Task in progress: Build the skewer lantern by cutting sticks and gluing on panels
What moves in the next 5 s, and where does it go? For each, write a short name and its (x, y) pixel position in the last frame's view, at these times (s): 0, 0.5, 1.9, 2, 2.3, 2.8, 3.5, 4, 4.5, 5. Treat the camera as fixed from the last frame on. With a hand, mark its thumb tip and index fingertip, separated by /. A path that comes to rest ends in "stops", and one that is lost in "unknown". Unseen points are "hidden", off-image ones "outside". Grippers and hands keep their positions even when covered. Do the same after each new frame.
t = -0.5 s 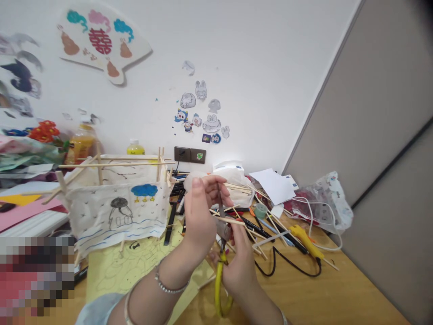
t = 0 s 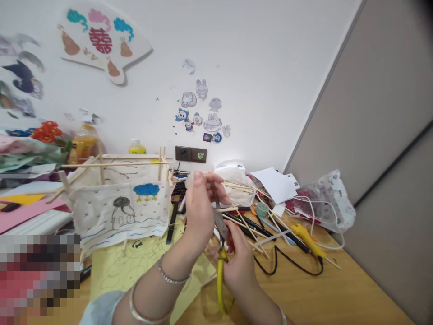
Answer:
scissors with yellow and red handles: (223, 246) (245, 236) (227, 248) (227, 249) (226, 249) (228, 247) (236, 240) (254, 231) (260, 230) (276, 238)
short wooden stick: (224, 209) (234, 197) (232, 221) (232, 223) (231, 223) (230, 221) (228, 208) (246, 197) (221, 176) (228, 212)
left hand: (196, 167)/(223, 182) (230, 196)/(229, 203) (205, 171)/(227, 175) (201, 172)/(228, 181) (201, 171)/(226, 186) (201, 168)/(226, 184) (207, 165)/(230, 177) (231, 197)/(223, 212) (210, 184)/(209, 193) (218, 210)/(213, 222)
right hand: (208, 249)/(219, 223) (229, 230)/(224, 220) (218, 244)/(223, 222) (218, 245)/(223, 223) (218, 245)/(225, 225) (221, 241)/(229, 221) (222, 236)/(230, 214) (235, 229)/(245, 204) (251, 228)/(256, 214) (246, 218)/(246, 204)

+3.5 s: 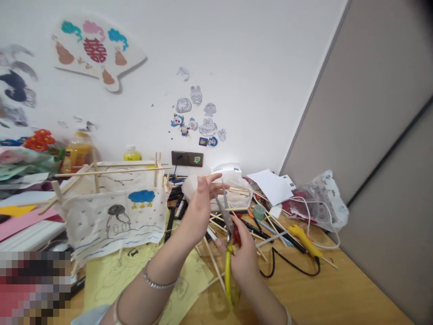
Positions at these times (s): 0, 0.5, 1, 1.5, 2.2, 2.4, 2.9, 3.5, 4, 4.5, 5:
scissors with yellow and red handles: (229, 244) (246, 235) (256, 233) (268, 240) (264, 246) stops
short wooden stick: (223, 212) (242, 200) (216, 181) (224, 215) (216, 232) (215, 234) (197, 218) hidden hidden hidden hidden
left hand: (201, 171)/(225, 181) (226, 201)/(219, 216) (205, 189)/(205, 198) (215, 214)/(210, 227) (207, 238)/(210, 244) (205, 239)/(209, 245) (197, 225)/(198, 234) (191, 238)/(191, 245) (190, 244)/(192, 248) stops
right hand: (219, 240)/(227, 217) (231, 232)/(241, 207) (249, 231)/(253, 217) (243, 221)/(242, 207) (219, 235)/(218, 242) (219, 235)/(218, 243) (230, 229)/(224, 234) (248, 221)/(242, 215) (212, 251)/(215, 255) (238, 194)/(239, 196) (241, 188)/(243, 185)

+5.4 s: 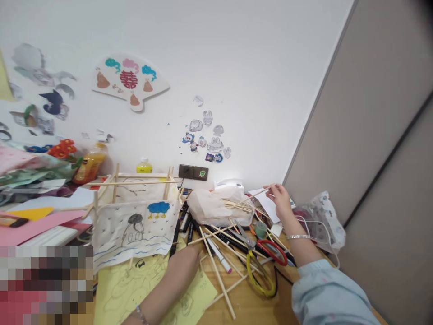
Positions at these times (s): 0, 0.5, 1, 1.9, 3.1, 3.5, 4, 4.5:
scissors with yellow and red handles: (258, 254) (258, 254) (258, 254) (258, 254) (256, 257) (256, 267) (236, 248) (241, 249)
short wooden stick: hidden (206, 239) (218, 280) (217, 274) (209, 240) (207, 229) (218, 232) (226, 234)
long wooden skewer: (252, 197) (247, 219) (230, 250) (226, 250) (216, 232) (225, 207) (242, 216) (252, 222)
left hand: (199, 253)/(199, 260) (212, 242)/(209, 251) (230, 273)/(231, 276) (229, 263)/(228, 276) (218, 240)/(212, 253) (215, 227)/(210, 242) (229, 235)/(219, 251) (235, 235)/(221, 251)
right hand: (270, 184)/(269, 189) (279, 192)/(278, 197) (243, 207)/(244, 210) (219, 248)/(222, 251) (253, 260)/(252, 238) (258, 281)/(251, 252) (235, 268)/(228, 239) (240, 278)/(229, 245)

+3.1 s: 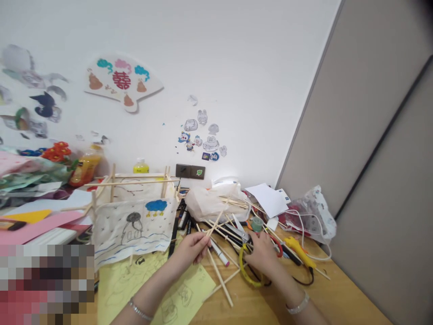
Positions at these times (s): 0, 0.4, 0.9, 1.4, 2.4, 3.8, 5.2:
scissors with yellow and red handles: (252, 249) (250, 258) (230, 240) (234, 240) (235, 245) (242, 239) (221, 240)
short wooden stick: (206, 236) (204, 224) (214, 227) (222, 229) hidden hidden hidden
long wooden skewer: (213, 227) (221, 203) (236, 211) (246, 216) (242, 219) (251, 216) (259, 241)
left hand: (214, 235)/(209, 247) (211, 222)/(207, 237) (225, 229)/(215, 244) (230, 229)/(217, 245) (224, 231)/(217, 248) (222, 231)/(224, 238) (186, 185)/(213, 193)
right hand: (250, 253)/(249, 233) (254, 271)/(247, 245) (232, 261)/(224, 234) (235, 268)/(226, 239) (231, 262)/(225, 251) (239, 258)/(226, 240) (217, 250)/(229, 222)

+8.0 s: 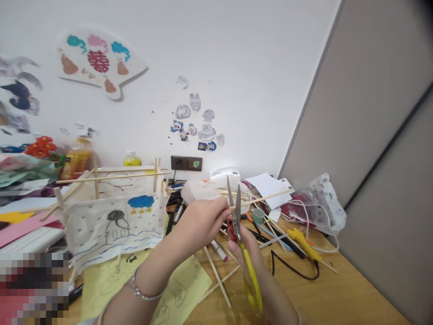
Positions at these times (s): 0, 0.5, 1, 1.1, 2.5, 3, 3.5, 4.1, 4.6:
scissors with yellow and red handles: (240, 240) (218, 253) (216, 249) (216, 250) (244, 236) (242, 239) (219, 253) (216, 252) (239, 237)
long wooden skewer: (258, 200) (268, 236) (269, 240) (274, 247) (262, 198) (261, 203) (279, 258) (278, 257) (257, 201)
left hand: (229, 210)/(224, 219) (170, 185)/(206, 189) (186, 179)/(215, 191) (180, 179)/(215, 193) (228, 207)/(226, 217) (230, 204)/(227, 207) (181, 182)/(217, 186) (191, 180)/(216, 190) (230, 210)/(227, 212)
right hand: (227, 240)/(225, 218) (209, 250)/(224, 219) (211, 247)/(225, 221) (210, 247)/(224, 222) (236, 236)/(230, 215) (229, 238)/(226, 223) (213, 252)/(220, 226) (211, 250)/(218, 229) (226, 237)/(223, 222)

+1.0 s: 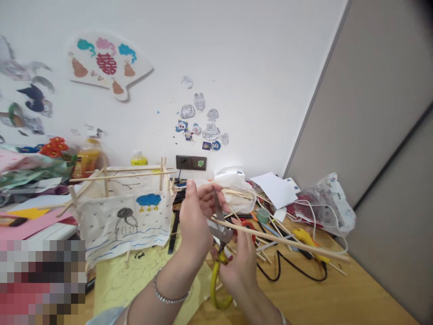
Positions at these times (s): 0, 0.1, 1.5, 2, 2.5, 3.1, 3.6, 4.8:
scissors with yellow and red handles: (223, 247) (223, 248) (250, 235) (248, 238) (225, 251) (223, 250) (245, 236) (236, 245)
long wooden skewer: (276, 239) (282, 246) (268, 197) (268, 201) (287, 257) (286, 256) (263, 199) (273, 208)
left hand: (193, 177)/(222, 190) (188, 177)/(222, 192) (235, 205)/(232, 216) (236, 203)/(233, 206) (189, 180)/(224, 184) (198, 178)/(223, 189) (236, 208)/(233, 210) (227, 188)/(231, 177)
right hand: (217, 244)/(231, 219) (216, 245)/(230, 220) (242, 235)/(236, 214) (235, 236)/(232, 222) (219, 249)/(225, 224) (217, 248)/(224, 228) (232, 235)/(229, 221) (221, 246)/(231, 216)

